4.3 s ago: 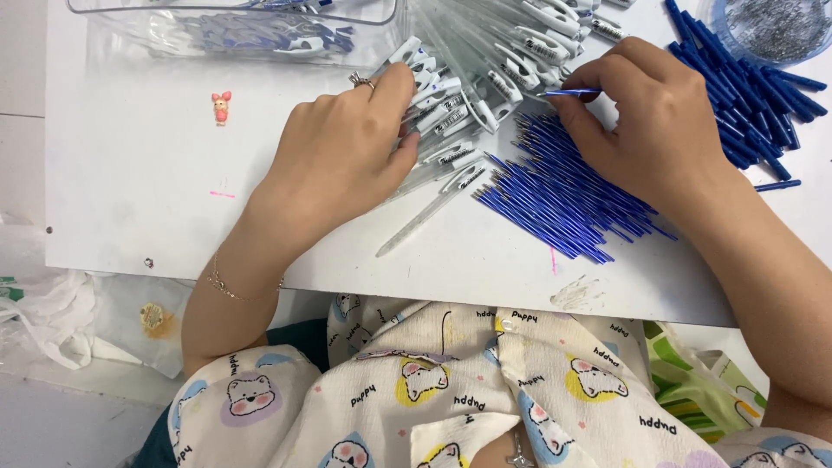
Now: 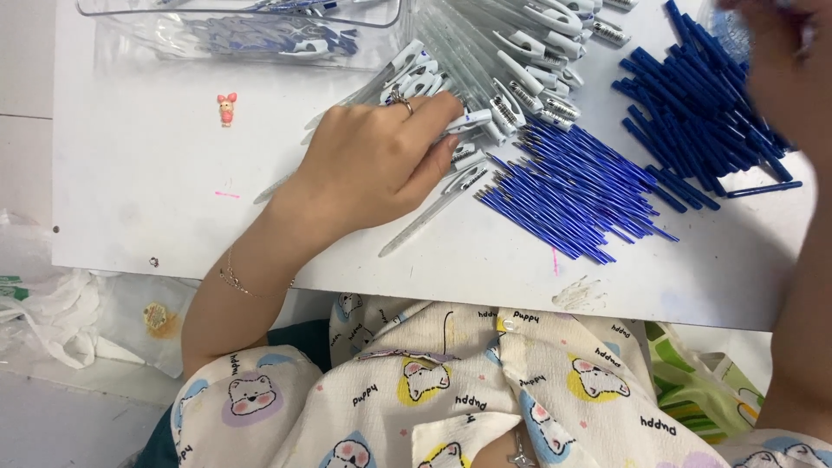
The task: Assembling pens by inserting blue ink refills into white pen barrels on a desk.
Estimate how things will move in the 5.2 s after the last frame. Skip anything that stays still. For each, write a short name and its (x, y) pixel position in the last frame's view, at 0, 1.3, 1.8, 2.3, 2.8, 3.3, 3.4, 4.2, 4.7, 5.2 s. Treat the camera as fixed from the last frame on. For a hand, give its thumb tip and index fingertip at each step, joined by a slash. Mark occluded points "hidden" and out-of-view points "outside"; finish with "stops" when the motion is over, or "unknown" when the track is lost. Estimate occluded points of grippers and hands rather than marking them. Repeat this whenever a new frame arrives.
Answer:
clear pen barrel with white clip: (460, 125) (501, 167) (490, 141) (489, 139) (495, 148) (436, 118) (436, 118) (470, 131) (505, 134) (505, 133)
thin blue ink refill: hidden (589, 182) (573, 128) (569, 129) hidden hidden hidden hidden hidden hidden
dark blue plunger tube: hidden hidden hidden hidden hidden hidden hidden (639, 140) (609, 130) (568, 116)
left hand: (444, 136)/(439, 128) (497, 172)/(491, 157) (494, 146)/(473, 125) (491, 146)/(464, 138) (502, 156)/(478, 143) (441, 124)/(439, 102) (439, 123)/(433, 104) (464, 140)/(468, 110) (499, 148)/(502, 120) (500, 150)/(504, 116)

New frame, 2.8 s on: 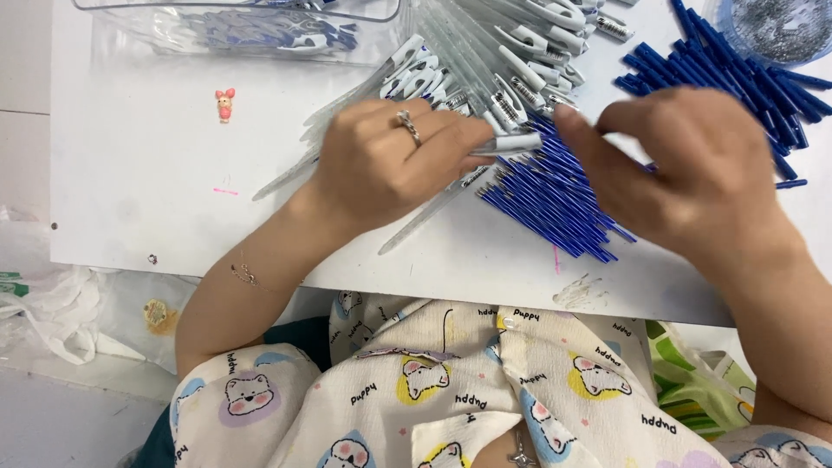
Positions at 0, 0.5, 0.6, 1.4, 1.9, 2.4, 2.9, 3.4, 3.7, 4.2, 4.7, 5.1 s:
clear pen barrel with white clip: (497, 146) (437, 115) (436, 116) (472, 128) (507, 132) (506, 131) (513, 150) (513, 177) (514, 173) hidden hidden hidden
dark blue plunger tube: hidden hidden hidden (642, 138) (612, 128) (571, 113) (562, 137) (553, 160) (548, 175) hidden hidden hidden
left hand: (503, 155)/(479, 141) (442, 121)/(440, 99) (440, 120)/(434, 101) (465, 138)/(469, 107) (500, 146)/(504, 118) (502, 148)/(505, 114) (506, 163)/(517, 129) (497, 154)/(512, 156) (501, 154)/(506, 152) unknown
right hand: (571, 130)/(564, 117) (673, 86)/(682, 68) (640, 125)/(656, 99) (642, 155)/(654, 128) (655, 89)/(655, 72) (621, 113)/(608, 103) (575, 159)/(571, 153) (543, 183)/(543, 160) (537, 188)/(532, 159) (544, 168)/(556, 105) (570, 137)/(573, 117) (538, 194)/(545, 164)

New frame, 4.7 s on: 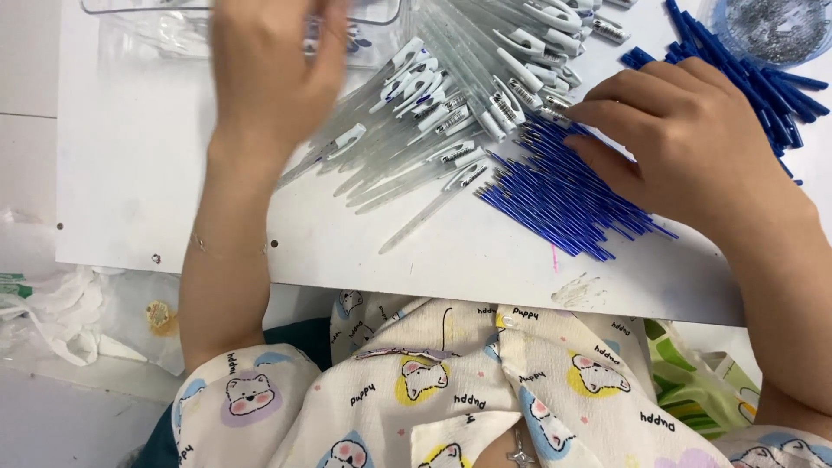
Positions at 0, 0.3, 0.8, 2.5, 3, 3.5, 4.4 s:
clear pen barrel with white clip: hidden hidden (444, 107) (391, 43) (403, 51) (435, 81) (503, 164)
thin blue ink refill: hidden hidden (542, 154) hidden hidden (704, 68) (594, 165)
left hand: (361, 32)/(368, 28) (460, 174)/(437, 147) (432, 122)/(430, 123) (374, 58)/(378, 15) (387, 62)/(398, 35) (420, 89)/(429, 70) (492, 169)/(498, 153)
right hand: (567, 139)/(570, 119) (536, 195)/(543, 166) (548, 160)/(545, 159) unknown

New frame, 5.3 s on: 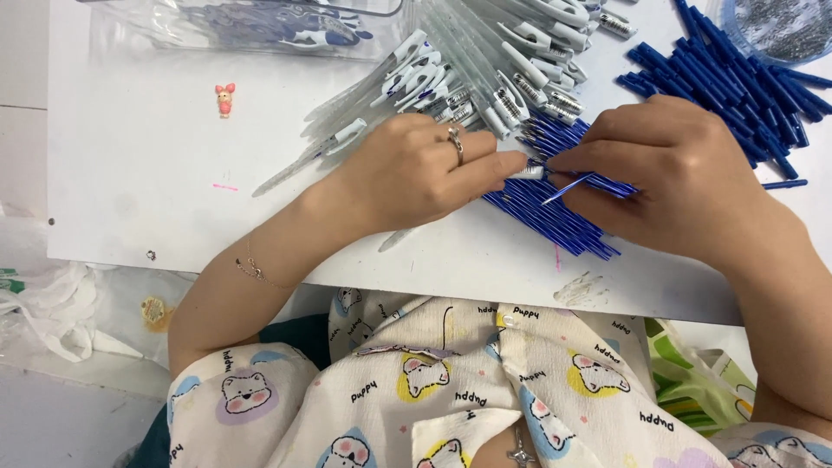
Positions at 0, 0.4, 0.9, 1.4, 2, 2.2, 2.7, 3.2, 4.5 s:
clear pen barrel with white clip: (517, 172) (517, 169) (516, 166) (512, 149) (514, 152) (515, 152) (503, 142) (485, 133) (508, 138)
thin blue ink refill: (575, 185) (586, 180) (586, 187) (578, 136) hidden hidden hidden hidden hidden
left hand: (501, 155)/(514, 157) (508, 156)/(513, 158) (509, 155)/(508, 156) (502, 148)/(520, 126) (504, 150)/(519, 131) (504, 153)/(519, 132) (497, 155)/(503, 134) (470, 144)/(484, 119) (501, 140)/(499, 126)
right hand: (553, 181)/(553, 171) (560, 169)/(564, 163) (562, 165)/(569, 163) (613, 119)/(593, 116) (589, 136)/(575, 121) (570, 133)/(569, 127) (587, 160)/(622, 102) (663, 156)/(678, 145) (608, 136)/(619, 132)

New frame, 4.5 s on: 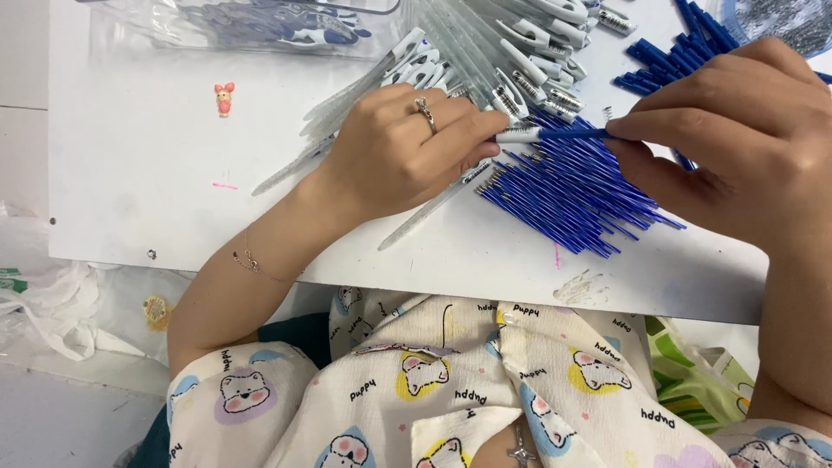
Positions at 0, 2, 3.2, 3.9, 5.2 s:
clear pen barrel with white clip: hidden hidden (461, 146) (501, 173) (487, 132)
left hand: (500, 139)/(498, 125) (336, 19)/(338, 20) (440, 158)/(428, 150) (482, 184)/(471, 166) (465, 145)/(447, 137)
right hand: (607, 134)/(619, 130) (614, 104)/(617, 94) (612, 103)/(592, 86) (572, 127)/(554, 137) (526, 214)/(543, 207)

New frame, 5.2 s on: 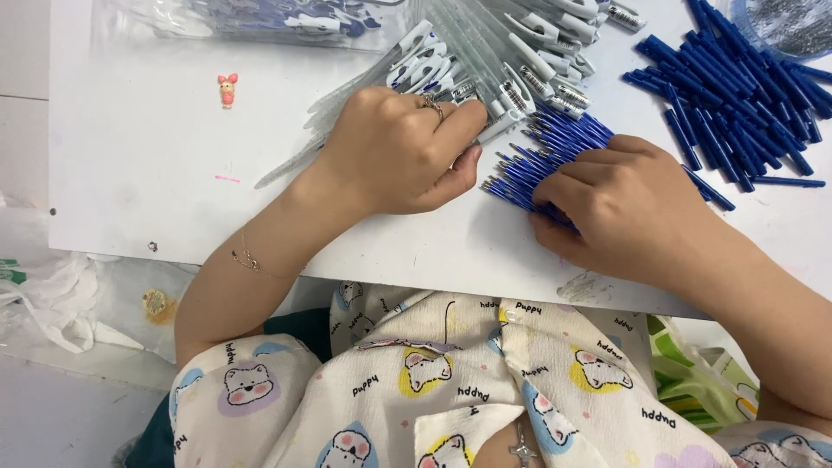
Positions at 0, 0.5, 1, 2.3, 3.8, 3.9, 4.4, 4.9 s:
clear pen barrel with white clip: (494, 129) (489, 163) (497, 178) (500, 175) (496, 134) (497, 135) (501, 142) (513, 167)
thin blue ink refill: hidden (591, 180) (544, 163) hidden hidden hidden hidden hidden
dark blue plunger tube: hidden hidden hidden hidden (591, 120) (593, 124) (584, 130) (562, 171)
left hand: (471, 141)/(453, 133) (467, 163)/(453, 161) (468, 176)/(459, 170) (483, 183)/(462, 173) (473, 99)/(477, 116) (463, 98)/(479, 119) (466, 104)/(470, 129) (489, 134)/(480, 158)
right hand: (531, 212)/(548, 205) (563, 172)/(579, 176) (579, 161)/(570, 165) (673, 111)/(684, 105) (659, 103)/(637, 114) (662, 103)/(638, 118) (643, 127)/(612, 134) (555, 177)/(551, 149)

